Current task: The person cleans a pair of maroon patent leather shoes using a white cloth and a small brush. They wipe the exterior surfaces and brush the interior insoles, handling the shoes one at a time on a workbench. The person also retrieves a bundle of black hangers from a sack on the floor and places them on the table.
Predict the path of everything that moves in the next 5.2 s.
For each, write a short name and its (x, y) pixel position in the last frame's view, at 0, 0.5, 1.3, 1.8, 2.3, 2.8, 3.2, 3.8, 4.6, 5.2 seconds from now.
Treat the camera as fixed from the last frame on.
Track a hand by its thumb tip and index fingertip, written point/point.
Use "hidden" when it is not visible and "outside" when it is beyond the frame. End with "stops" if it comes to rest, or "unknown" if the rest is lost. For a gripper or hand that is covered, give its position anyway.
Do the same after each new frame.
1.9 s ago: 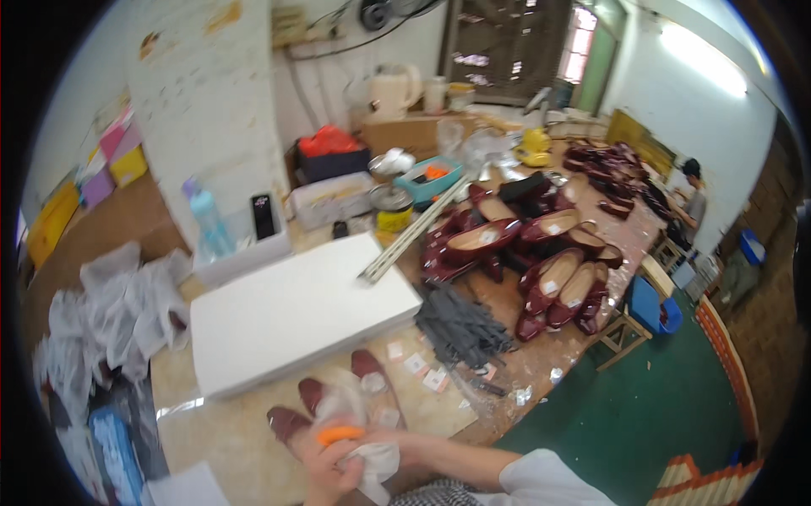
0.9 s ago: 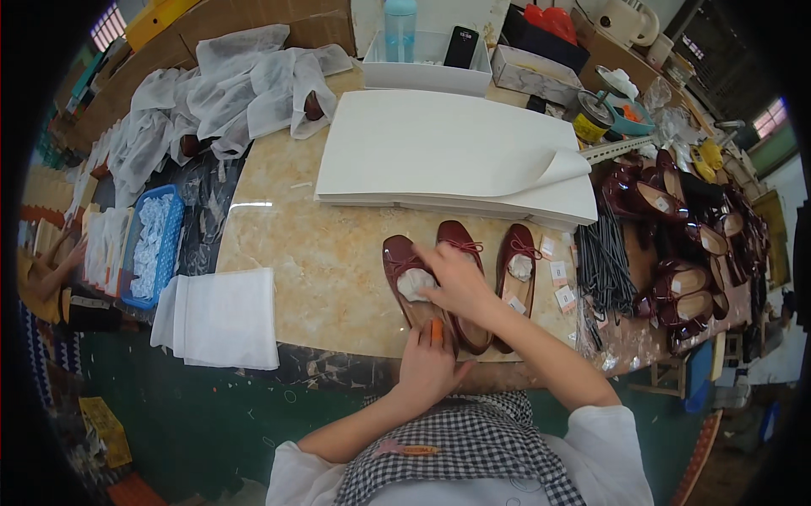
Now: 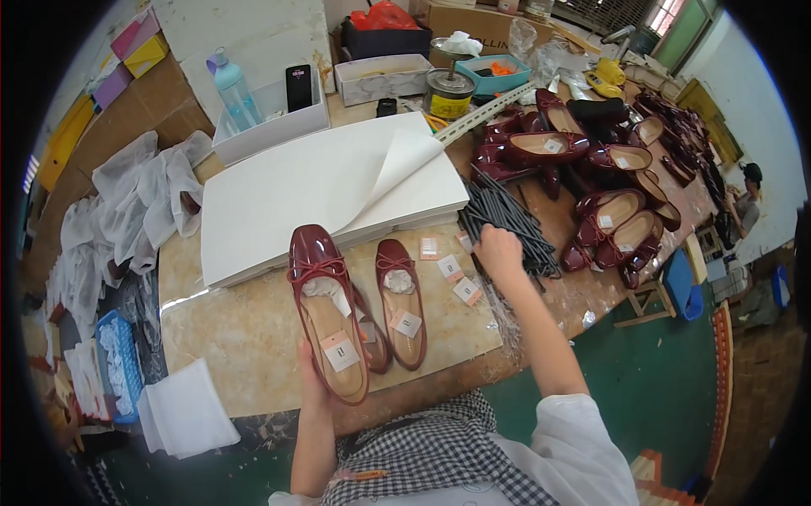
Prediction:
maroon patent shoe: (327, 314) (315, 306) (314, 331) (236, 355) stops
maroon patent shoe: (369, 331) (369, 331) (369, 331) (345, 316) (301, 320) (296, 325) (302, 326) (289, 336) (267, 355) (267, 355)
maroon patent shoe: (402, 304) (402, 304) (402, 304) (402, 304) (402, 304) (402, 304) (402, 304) (402, 304) (315, 320) (310, 334)
white tissue paper: (324, 291) (303, 282) (307, 308) hidden hidden hidden hidden hidden hidden hidden
black plastic shoe stick: hidden (367, 315) (316, 334) (271, 349) (226, 363) stops
black plastic shoe stick: hidden hidden hidden hidden (346, 312) (336, 315) (330, 316) (297, 336) (260, 359) (260, 359)
black plastic shoe stick: hidden hidden hidden hidden hidden hidden hidden hidden (340, 320) (324, 325)
left hand: (291, 337)/(344, 322) (278, 334)/(320, 312) (295, 358)/(325, 342) (335, 335)/(317, 314) (310, 337)/(312, 310) (295, 343)/(304, 313) (301, 351)/(309, 320) (301, 347)/(283, 330) (314, 338)/(320, 317) (320, 359)/(334, 333)
right hand: (478, 242)/(487, 242) (408, 342)/(395, 313) (330, 359)/(322, 338) (534, 232)/(536, 224) (372, 344)/(362, 325) (356, 345)/(344, 328) (346, 340)/(338, 322) (472, 255)/(476, 248) (371, 348)/(357, 332) (345, 356)/(337, 331)

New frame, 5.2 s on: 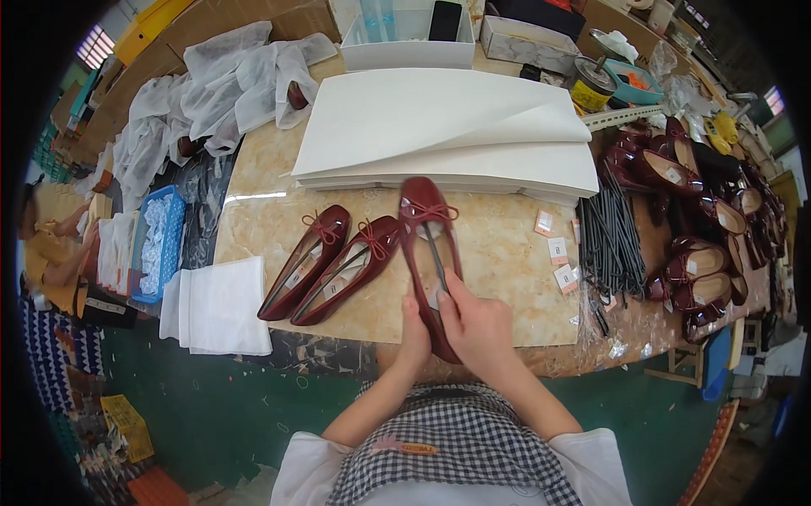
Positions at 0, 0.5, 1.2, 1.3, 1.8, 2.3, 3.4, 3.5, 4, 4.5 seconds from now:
maroon patent shoe: (304, 262) (307, 244) hidden hidden hidden (217, 191) stops
maroon patent shoe: (347, 271) (354, 249) hidden hidden hidden (247, 172) stops
maroon patent shoe: (432, 263) (380, 283) hidden hidden hidden (280, 157) stops
maroon patent shoe: (663, 173) (663, 173) (673, 177) (649, 189) (462, 253) (403, 265) (395, 267) stops
maroon patent shoe: (697, 263) (697, 263) (697, 263) (697, 263) (690, 268) (454, 282) (448, 270) stops
maroon patent shoe: (703, 291) (703, 291) (703, 291) (703, 291) (709, 288) (500, 271) (498, 238) (498, 238) (493, 254) (493, 255)
white tissue paper: hidden hidden hidden hidden hidden (465, 124) (479, 292) (512, 289) (487, 260) (490, 235)
left hand: (414, 292)/(429, 272) (331, 286)/(326, 267) (531, 135)/(535, 124) (581, 176)/(584, 186) (444, 254)/(458, 266) (386, 261)/(362, 241) (482, 279)/(476, 260) (496, 265)/(498, 239) (518, 355)/(503, 327) (443, 133)/(436, 95)
right hand: (446, 300)/(447, 271) (493, 314)/(486, 290) (637, 194)/(642, 179) (631, 231)/(636, 207) (688, 270)/(685, 283) (487, 263)/(486, 258) (511, 315)/(524, 262) (507, 309)/(518, 266) (490, 266)/(490, 250) (513, 275)/(523, 241)

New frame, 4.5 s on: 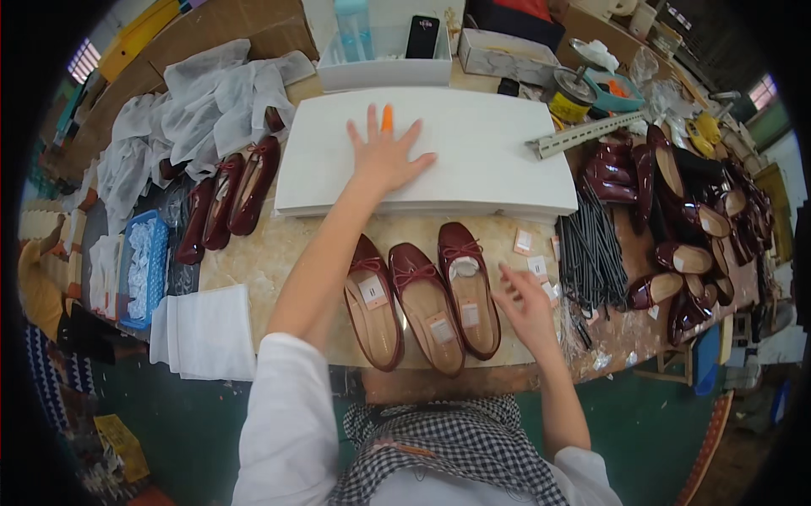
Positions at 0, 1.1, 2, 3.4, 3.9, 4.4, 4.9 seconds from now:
maroon patent shoe: (373, 306) (373, 306) (373, 306) (371, 289) (395, 288) (388, 265) (391, 275)
white tissue paper: (424, 148) (421, 296) (426, 284) (426, 284) (426, 284) (426, 284) hidden
white tissue paper: hidden (423, 153) (426, 154) (366, 277) (391, 262) (387, 236) (387, 250)
black plastic shoe stick: hidden hidden hidden hidden hidden (454, 281) (416, 265)
left hand: (424, 157)/(416, 118) (470, 356)/(458, 345) (462, 206)/(453, 193) (428, 349)/(406, 323) (359, 308)/(404, 299) (345, 282)/(391, 269) (355, 301)/(386, 282)
right hand: (495, 297)/(504, 264) (433, 294)/(429, 287) (496, 302)/(501, 270) (367, 268)/(367, 236) (573, 262)/(583, 259) (485, 322)/(477, 306) (424, 297)/(422, 270)

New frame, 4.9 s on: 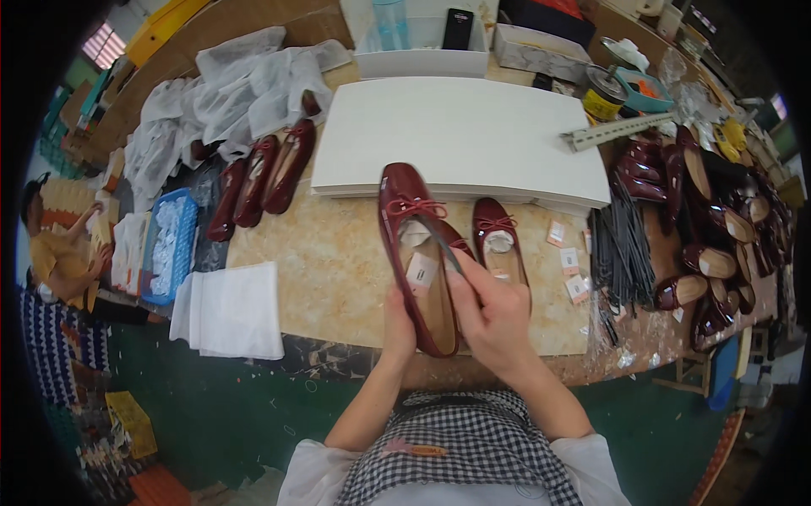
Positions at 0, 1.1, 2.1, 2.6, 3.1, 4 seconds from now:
maroon patent shoe: (418, 259) (320, 276) (320, 276) (320, 276) (320, 276) (319, 250)
maroon patent shoe: (459, 253) (424, 256) (394, 286) (371, 282) (371, 282) (361, 252)
maroon patent shoe: (501, 253) (501, 253) (501, 253) (468, 284) (439, 261) (388, 292)
white tissue paper: (498, 242) (498, 242) (498, 242) (472, 251) (440, 230) hidden
white tissue paper: hidden (420, 233) (410, 268) hidden hidden hidden
black plastic shoe stick: (444, 249) (310, 280) (310, 280) (310, 280) (310, 280) hidden
black plastic shoe stick: hidden (470, 280) (394, 287) (360, 290) (360, 290) hidden
black plastic shoe stick: hidden hidden hidden (564, 264) (463, 261) hidden
left hand: (381, 284)/(413, 267) (410, 275)/(429, 265) (393, 284)/(377, 260) (442, 288)/(470, 283) (436, 282)/(441, 261) (336, 285)/(341, 260)
right hand: (453, 278)/(451, 251) (495, 317)/(490, 289) (591, 270)/(594, 265) (561, 288)/(563, 270) (482, 302)/(474, 278) (527, 316)/(521, 292)

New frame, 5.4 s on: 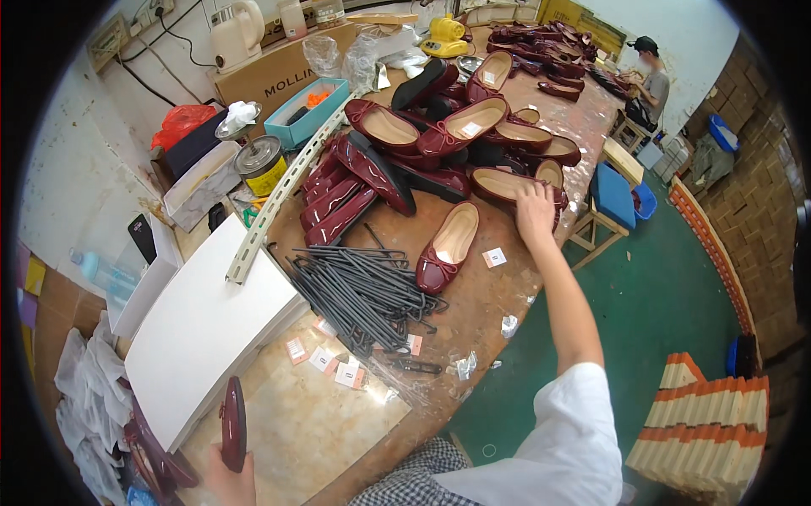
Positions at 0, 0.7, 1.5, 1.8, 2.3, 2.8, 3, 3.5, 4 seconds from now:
maroon patent shoe: (233, 424) (219, 483) (205, 502) stops
maroon patent shoe: (447, 248) (383, 266) (235, 477) stops
maroon patent shoe: (511, 188) (433, 254) (297, 440) (297, 440) (297, 440) (286, 415) (294, 423) (215, 442) (215, 442)
white tissue paper: (209, 329) (209, 329) (201, 336) (280, 411) (301, 442) (298, 415) (293, 406) (258, 420) (258, 420)
white tissue paper: hidden hidden hidden (178, 365) (178, 365) (178, 365) (178, 365) (178, 364) (246, 484)
left hand: (247, 460)/(225, 453) (224, 492)/(217, 488) (186, 348)/(167, 328) (297, 453)/(291, 445) (273, 442)/(263, 419) (387, 454)/(355, 437) (389, 456)/(358, 443) (209, 365)/(192, 352) (251, 466)/(230, 451)
right hand: (510, 205)/(514, 198) (407, 294)/(414, 294) (325, 419)/(311, 414) (328, 408)/(318, 393) (309, 451)/(283, 417) (310, 419)/(285, 400) (300, 401)/(283, 371) (314, 416)/(299, 382) (281, 485)/(249, 454)

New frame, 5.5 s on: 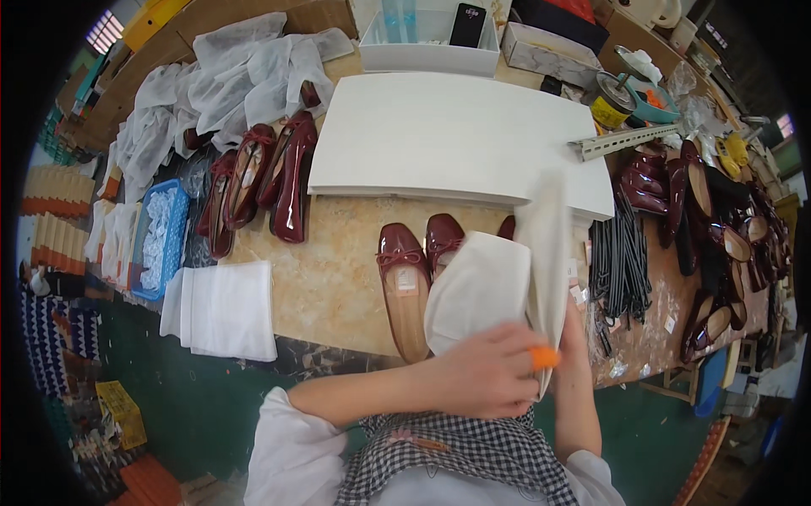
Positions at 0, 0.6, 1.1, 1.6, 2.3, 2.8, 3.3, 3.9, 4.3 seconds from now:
maroon patent shoe: (404, 288) (404, 288) (406, 266) (403, 273) (422, 258) (416, 250) (404, 270) (335, 272) (335, 272)
maroon patent shoe: (444, 243) (444, 243) (444, 243) (444, 243) (444, 243) (444, 243) (444, 243) (503, 290) (464, 274)
white tissue paper: hidden hidden (463, 254) (463, 254) (463, 254) (463, 254) (463, 254) (453, 248) (442, 228)
white tissue paper: (501, 285) (447, 277) (392, 287) (405, 272) (437, 236) (426, 240) (414, 246) hidden hidden
black plastic shoe stick: hidden hidden hidden hidden hidden (446, 266) (408, 271) (323, 277) (323, 277)
left hand: (526, 358)/(527, 344) (416, 288)/(418, 266) (468, 359)/(443, 327) (442, 351)/(431, 321) (392, 273)/(443, 276) (400, 287)/(416, 253) (377, 302)/(405, 287) (426, 283)/(447, 273) (431, 285)/(434, 261)
right hand: (550, 291)/(535, 267) (467, 270)/(463, 242) (409, 278)/(409, 269) (421, 261)/(426, 235) (634, 266)/(639, 266) (477, 319)/(470, 290) (432, 320)/(429, 288) (638, 269)/(643, 266) (496, 314)/(489, 288)

